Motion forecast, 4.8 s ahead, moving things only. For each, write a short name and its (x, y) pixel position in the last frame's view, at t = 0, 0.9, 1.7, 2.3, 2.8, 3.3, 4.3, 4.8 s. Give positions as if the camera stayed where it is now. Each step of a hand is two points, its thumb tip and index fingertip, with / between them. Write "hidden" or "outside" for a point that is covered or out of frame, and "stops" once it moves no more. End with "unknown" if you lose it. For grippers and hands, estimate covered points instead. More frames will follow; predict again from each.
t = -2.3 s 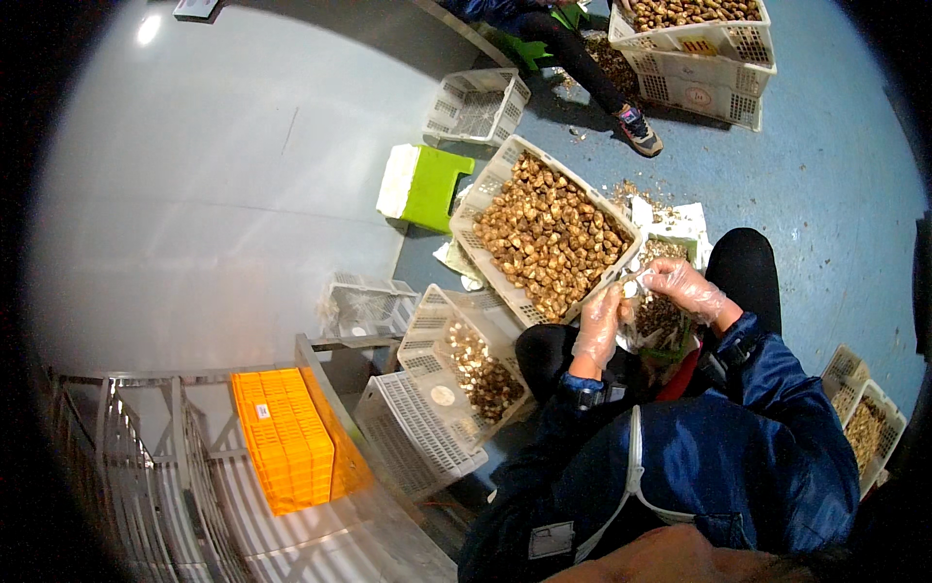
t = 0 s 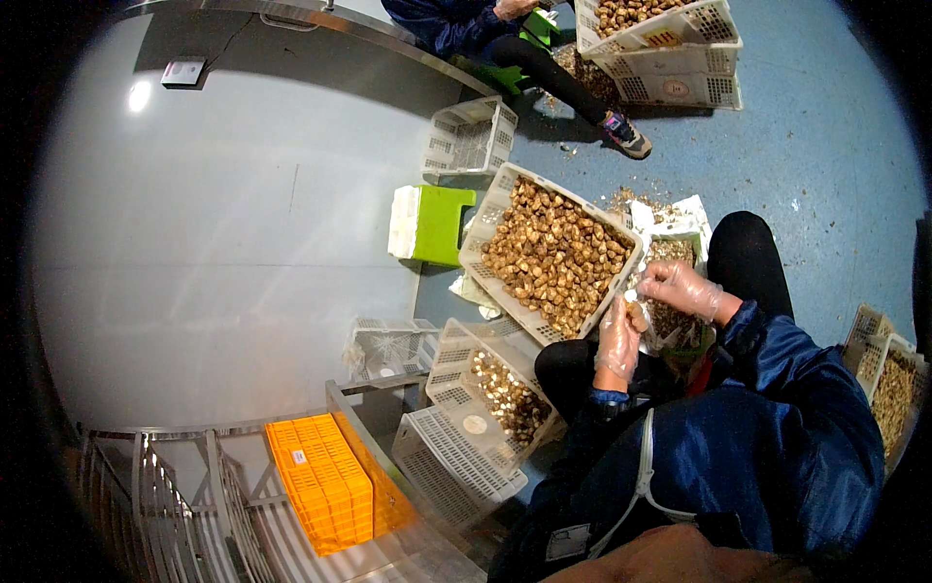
small peeling knife: (638, 284) (644, 260) (645, 266) (636, 288) (634, 283) (636, 282) (632, 290) (635, 281)
small brown-skinned nut: hidden hidden (587, 271) (625, 292) stops
left hand: (615, 295)/(629, 298) (551, 271)/(558, 269) (575, 263)/(580, 258) (631, 299)/(615, 280) (626, 300)/(614, 278) (629, 301)/(617, 278) (632, 300)/(614, 282) (626, 301)/(615, 288)
right hand: (642, 290)/(654, 292) (649, 263)/(665, 271) (652, 266)/(666, 276) (641, 291)/(655, 290) stops

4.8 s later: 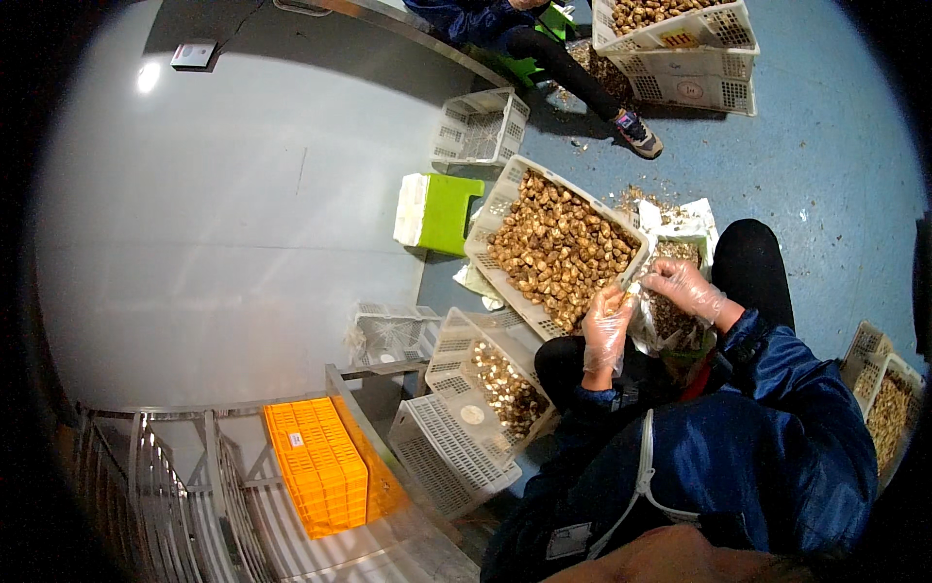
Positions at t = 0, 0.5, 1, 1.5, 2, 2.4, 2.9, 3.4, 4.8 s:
small peeling knife: (639, 281) (639, 281) (638, 283) (635, 283) (635, 293) (654, 254) (655, 251) (662, 258) (640, 276)
small brown-skinned nut: (632, 290) (631, 291) (632, 290) (628, 294) (629, 296) (601, 284) hidden hidden hidden
small brown-skinned nut: hidden hidden hidden hidden hidden hidden hidden (620, 239) (633, 277)
left hand: (630, 300)/(619, 287) (629, 302)/(619, 290) (623, 298)/(623, 287) (613, 295)/(629, 285) (615, 296)/(629, 286) (579, 292)/(600, 282) (623, 252)/(620, 251) (626, 249)/(626, 240) (633, 284)/(625, 271)
right hand: (646, 285)/(658, 289) (645, 285)/(659, 289) (646, 284)/(656, 289) (644, 286)/(656, 292) (643, 292)/(651, 295) (659, 258)/(670, 270) (661, 254)/(672, 265) (667, 261)/(679, 273) (646, 275)/(653, 282)

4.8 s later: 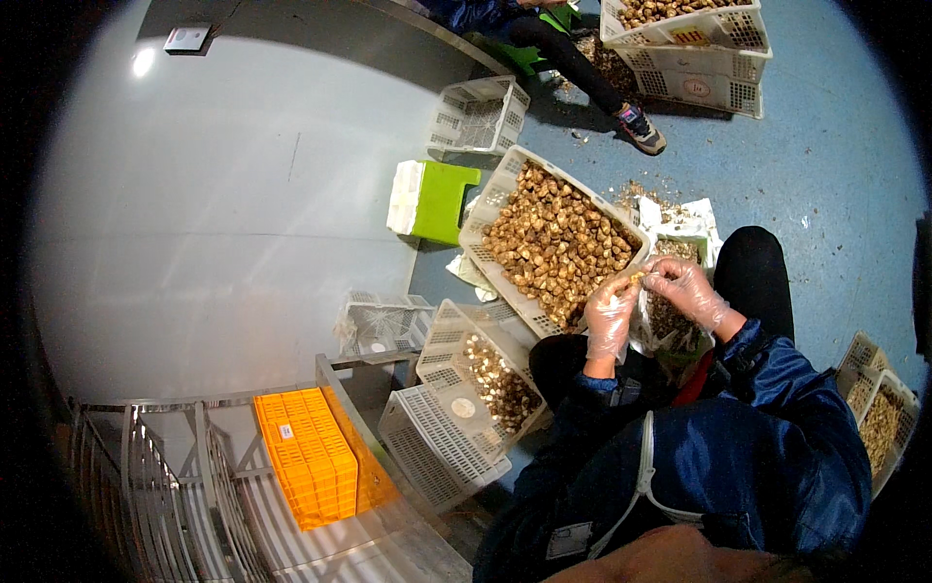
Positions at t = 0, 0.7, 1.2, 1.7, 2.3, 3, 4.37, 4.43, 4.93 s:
left hand: (635, 286)/(626, 272) (628, 294)/(624, 275) stops

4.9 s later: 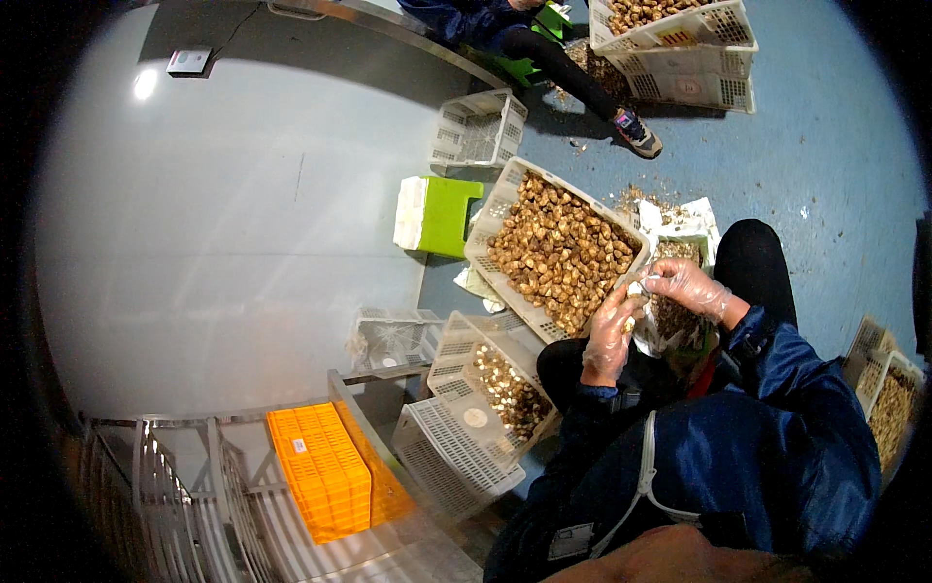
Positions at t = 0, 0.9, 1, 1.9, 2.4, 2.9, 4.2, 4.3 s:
small peeling knife: (642, 280) (638, 287) (642, 279) (639, 286) (639, 286) (642, 275) (655, 257) (653, 257)
small brown-skinned nut: (635, 289) (632, 289) (633, 290) (633, 293) (633, 291) (624, 291) (530, 321) (513, 331)
left hand: (630, 299)/(631, 282) (627, 298)/(626, 281) (627, 298)/(628, 282) (625, 297)/(633, 283) (632, 297)/(628, 282) (617, 295)/(623, 277) (527, 319)/(540, 299) (494, 339)/(506, 320)
right hand: (647, 284)/(656, 291) (645, 289)/(654, 291) (647, 285)/(656, 289) (646, 290)/(651, 291) (645, 287)/(655, 293) (649, 278)/(658, 285) (662, 262)/(672, 273) (661, 262)/(671, 272)

